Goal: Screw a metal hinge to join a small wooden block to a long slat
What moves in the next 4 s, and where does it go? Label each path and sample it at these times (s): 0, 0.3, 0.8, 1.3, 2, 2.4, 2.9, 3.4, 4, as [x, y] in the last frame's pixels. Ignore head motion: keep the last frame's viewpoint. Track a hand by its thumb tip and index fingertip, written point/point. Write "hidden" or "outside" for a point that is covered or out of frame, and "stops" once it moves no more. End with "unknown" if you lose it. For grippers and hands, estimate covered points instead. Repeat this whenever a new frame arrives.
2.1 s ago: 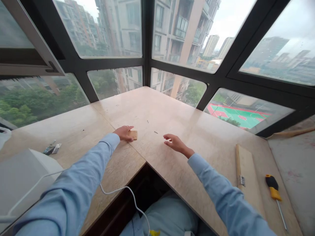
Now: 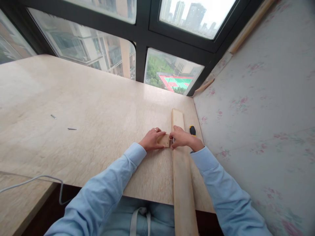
left hand: [164, 148]/[167, 134] [165, 148]/[166, 133] [168, 149]/[171, 136] [170, 147]/[171, 134] [169, 146]/[171, 130] [170, 138]/[169, 135] [169, 137]/[167, 133] [173, 138]/[168, 135] [174, 139]/[167, 135]
right hand: [171, 148]/[170, 141] [172, 145]/[169, 138] [175, 145]/[171, 134] [172, 144]/[171, 133] [172, 137]/[169, 135] [172, 137]/[170, 135] [172, 137]/[170, 135] [173, 137]/[171, 133] [175, 137]/[172, 133]

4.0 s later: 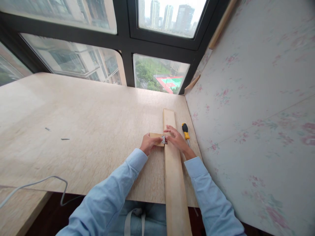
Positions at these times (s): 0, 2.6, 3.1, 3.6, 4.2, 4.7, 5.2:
small dark screw: [65, 139] [64, 146] [116, 132] [165, 135] [164, 136] stops
right hand: [166, 136]/[163, 132] [63, 144]/[65, 147] [115, 129]/[117, 129] [166, 132]/[166, 132] [165, 135]/[163, 135] stops

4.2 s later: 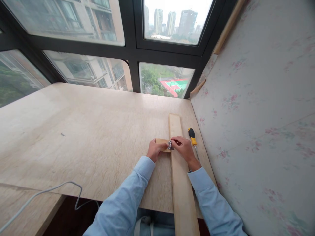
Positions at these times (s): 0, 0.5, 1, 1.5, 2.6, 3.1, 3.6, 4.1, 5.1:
yellow and black screwdriver: [193, 140] [193, 140] [193, 140] [193, 140] [196, 133] [196, 134] [191, 135] [188, 135] [191, 133]
right hand: [171, 141]/[169, 140] [171, 141]/[169, 142] [171, 142]/[169, 141] [171, 142]/[169, 141] [197, 133]/[194, 131] [195, 136]/[196, 130] [190, 137]/[190, 130] [188, 137]/[188, 130] [191, 135]/[191, 130]

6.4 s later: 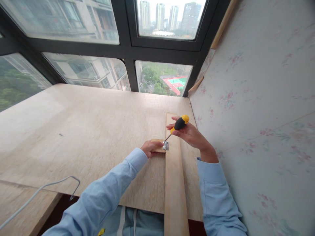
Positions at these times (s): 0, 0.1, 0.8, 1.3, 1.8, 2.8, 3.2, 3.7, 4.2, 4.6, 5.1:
yellow and black screwdriver: [175, 128] [175, 130] [171, 125] [173, 127] [173, 127] [171, 128] [170, 128] [171, 131] [171, 134] [174, 129] [172, 128]
right hand: [172, 132]/[170, 121] [172, 132]/[170, 118] [169, 126]/[172, 114] [169, 128]/[176, 110] [167, 129]/[174, 113] [163, 130]/[173, 112] [166, 130]/[170, 114] [167, 132]/[172, 113] [167, 137]/[169, 116] [166, 131]/[172, 120] [166, 129]/[174, 124]

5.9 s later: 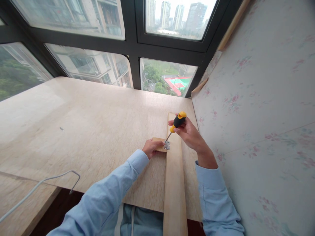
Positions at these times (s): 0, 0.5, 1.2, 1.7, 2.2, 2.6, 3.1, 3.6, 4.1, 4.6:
right hand: [172, 128]/[174, 118] [171, 133]/[177, 112] [174, 130]/[177, 111] [171, 132]/[179, 111] [171, 133]/[178, 111] [169, 131]/[186, 108] [168, 132]/[186, 106] [168, 131]/[183, 109] [167, 133]/[182, 109] [167, 134]/[182, 108]

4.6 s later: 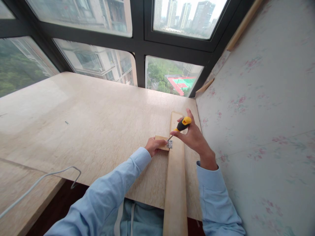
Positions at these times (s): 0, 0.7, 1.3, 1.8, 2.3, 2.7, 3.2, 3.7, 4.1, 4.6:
yellow and black screwdriver: [178, 129] [178, 129] [176, 128] [175, 136] [176, 131] [176, 130] [177, 125] [171, 129] stops
right hand: [171, 132]/[187, 107] [177, 129]/[180, 114] [174, 130]/[176, 120] [174, 134]/[170, 129] [169, 134]/[174, 132] [173, 135]/[172, 126] [170, 126]/[177, 123] [168, 130]/[172, 126] [171, 128]/[172, 120] [166, 130]/[175, 125]

